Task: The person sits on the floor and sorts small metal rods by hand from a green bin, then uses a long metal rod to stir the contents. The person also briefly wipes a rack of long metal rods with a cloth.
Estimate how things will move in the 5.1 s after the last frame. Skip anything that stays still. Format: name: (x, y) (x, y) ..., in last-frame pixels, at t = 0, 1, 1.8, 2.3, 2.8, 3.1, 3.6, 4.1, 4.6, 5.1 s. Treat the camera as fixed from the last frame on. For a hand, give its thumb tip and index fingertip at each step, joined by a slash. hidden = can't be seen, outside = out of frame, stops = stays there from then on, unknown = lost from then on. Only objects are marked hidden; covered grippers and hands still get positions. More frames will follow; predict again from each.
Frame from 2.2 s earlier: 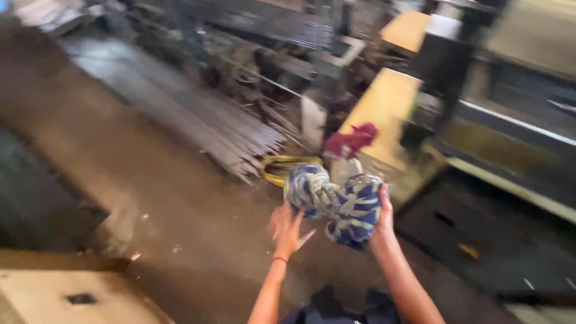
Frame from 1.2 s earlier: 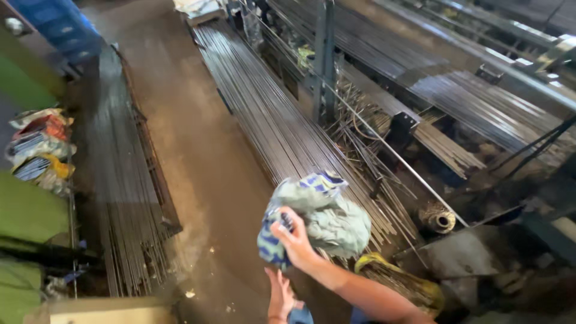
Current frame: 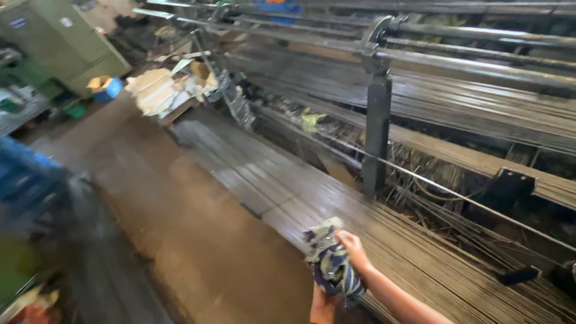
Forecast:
blue and green patterned cloth: (333, 261) (332, 227) (357, 235) (394, 250) (411, 233) (415, 261) (477, 315) (430, 302) outside hidden
sliding metal guide bracket: (378, 45) (393, 37) (519, 56) outside outside outside outside outside hidden hidden
left hand: (316, 261)/(326, 252) (317, 220)/(332, 217) (340, 226)/(353, 223) (372, 233)/(388, 233) (393, 218)/(411, 222) (398, 242)/(414, 245) (446, 292)/(466, 295) (410, 289)/(426, 287) outside unknown
right hand: (338, 226)/(333, 231) (357, 69)/(388, 62) (481, 115)/(498, 91) (541, 130)/(562, 103) outside outside outside outside outside unknown

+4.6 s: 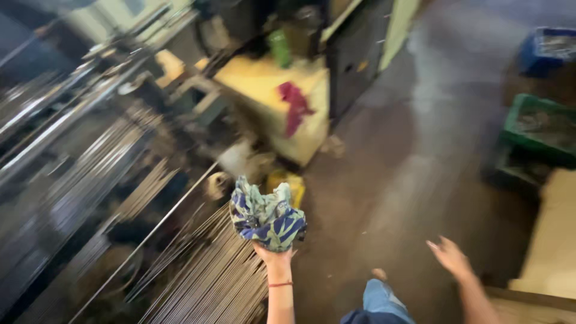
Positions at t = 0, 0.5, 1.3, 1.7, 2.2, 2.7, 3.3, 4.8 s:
blue and green patterned cloth: (267, 217) (411, 159) (472, 53) (441, 11) outside outside outside outside
left hand: (252, 227)/(267, 207) (396, 145)/(396, 144) (474, 32)/(469, 45) outside/(426, 3) outside outside outside outside
right hand: (417, 235)/(436, 225) (430, 135)/(422, 143) (493, 35)/(481, 40) outside/(465, 4) outside outside outside outside

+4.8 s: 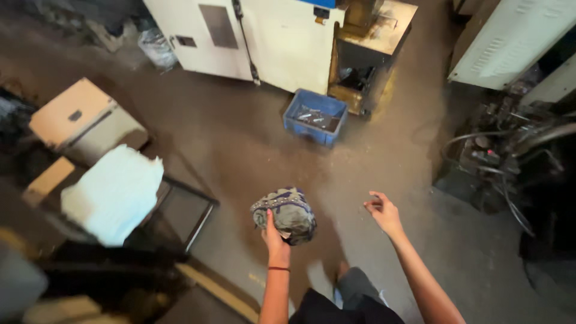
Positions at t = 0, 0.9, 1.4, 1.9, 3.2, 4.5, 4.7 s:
blue and green patterned cloth: (285, 216) (278, 97) (296, 97) (307, 141) outside outside outside
left hand: (266, 204)/(269, 203) (264, 84)/(271, 87) (285, 91)/(285, 99) (298, 146)/(294, 148) outside outside outside
right hand: (359, 198)/(367, 185) (344, 30)/(349, 41) (360, 2)/(355, 16) (365, 22)/(355, 36) outside outside outside

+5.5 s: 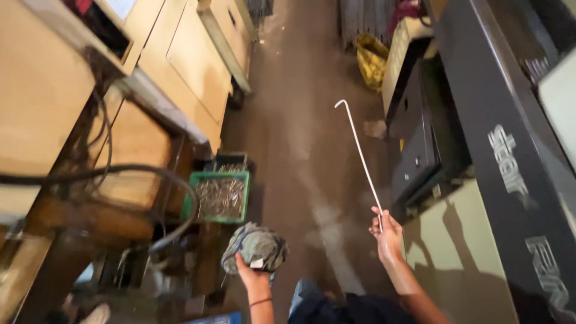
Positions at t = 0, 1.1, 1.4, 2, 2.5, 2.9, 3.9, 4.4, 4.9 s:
blue and green patterned cloth: (255, 250) (356, 85) (391, 101) (342, 172) (294, 190) (306, 201) (288, 222) stops
long hooked metal rod: (363, 162) (417, 72) (426, 129) (247, 195) (228, 177) (223, 177) (204, 190) (200, 195) (205, 192)
left hand: (236, 249)/(254, 237) (359, 66)/(368, 75) (408, 89)/(407, 106) (357, 184)/(343, 194) (300, 204)/(291, 207) (312, 210)/(314, 209) (270, 237)/(272, 243) (248, 236)/(250, 241) (249, 222)/(259, 232)
right hand: (387, 211)/(375, 208) (402, 124)/(405, 122) (364, 160)/(369, 161) (257, 154)/(259, 158) (235, 158)/(231, 164) (234, 158)/(228, 166) (210, 179)/(206, 184) (211, 175)/(204, 184) (213, 174)/(208, 179)

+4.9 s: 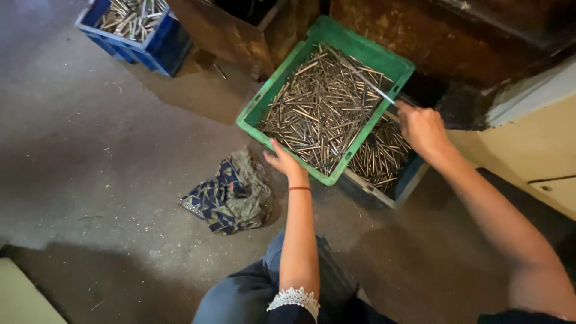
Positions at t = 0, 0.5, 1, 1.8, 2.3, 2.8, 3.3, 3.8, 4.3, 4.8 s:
long hooked metal rod: (366, 80) (360, 112) (384, 155) (385, 159) (367, 153) (417, 90) (398, 58) (378, 75) (387, 115) (422, 97)
left hand: (262, 131)/(252, 142) (265, 137)/(258, 139) stops
right hand: (397, 110)/(392, 97) (394, 162)/(387, 138) (438, 220)/(425, 195) (426, 199)/(417, 186) (419, 209)/(407, 185) (471, 129)/(471, 117) (464, 7)/(434, 38) (420, 25)/(402, 52) (443, 143)/(423, 159) (509, 110)/(475, 118)

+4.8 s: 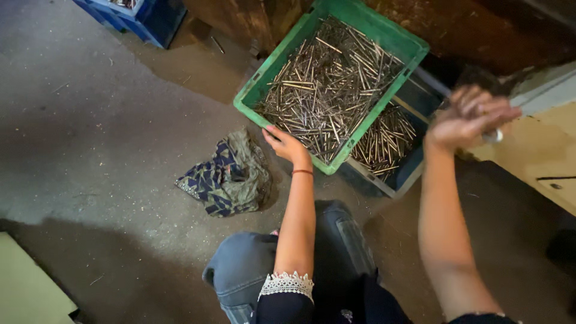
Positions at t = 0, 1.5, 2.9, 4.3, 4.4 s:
long hooked metal rod: (434, 83) (392, 130) (450, 91) (405, 145) (404, 146)
right hand: (528, 102)/(489, 109) (495, 160)/(458, 169) (488, 63)/(514, 77) (475, 196)/(478, 193) (472, 196)/(468, 184)

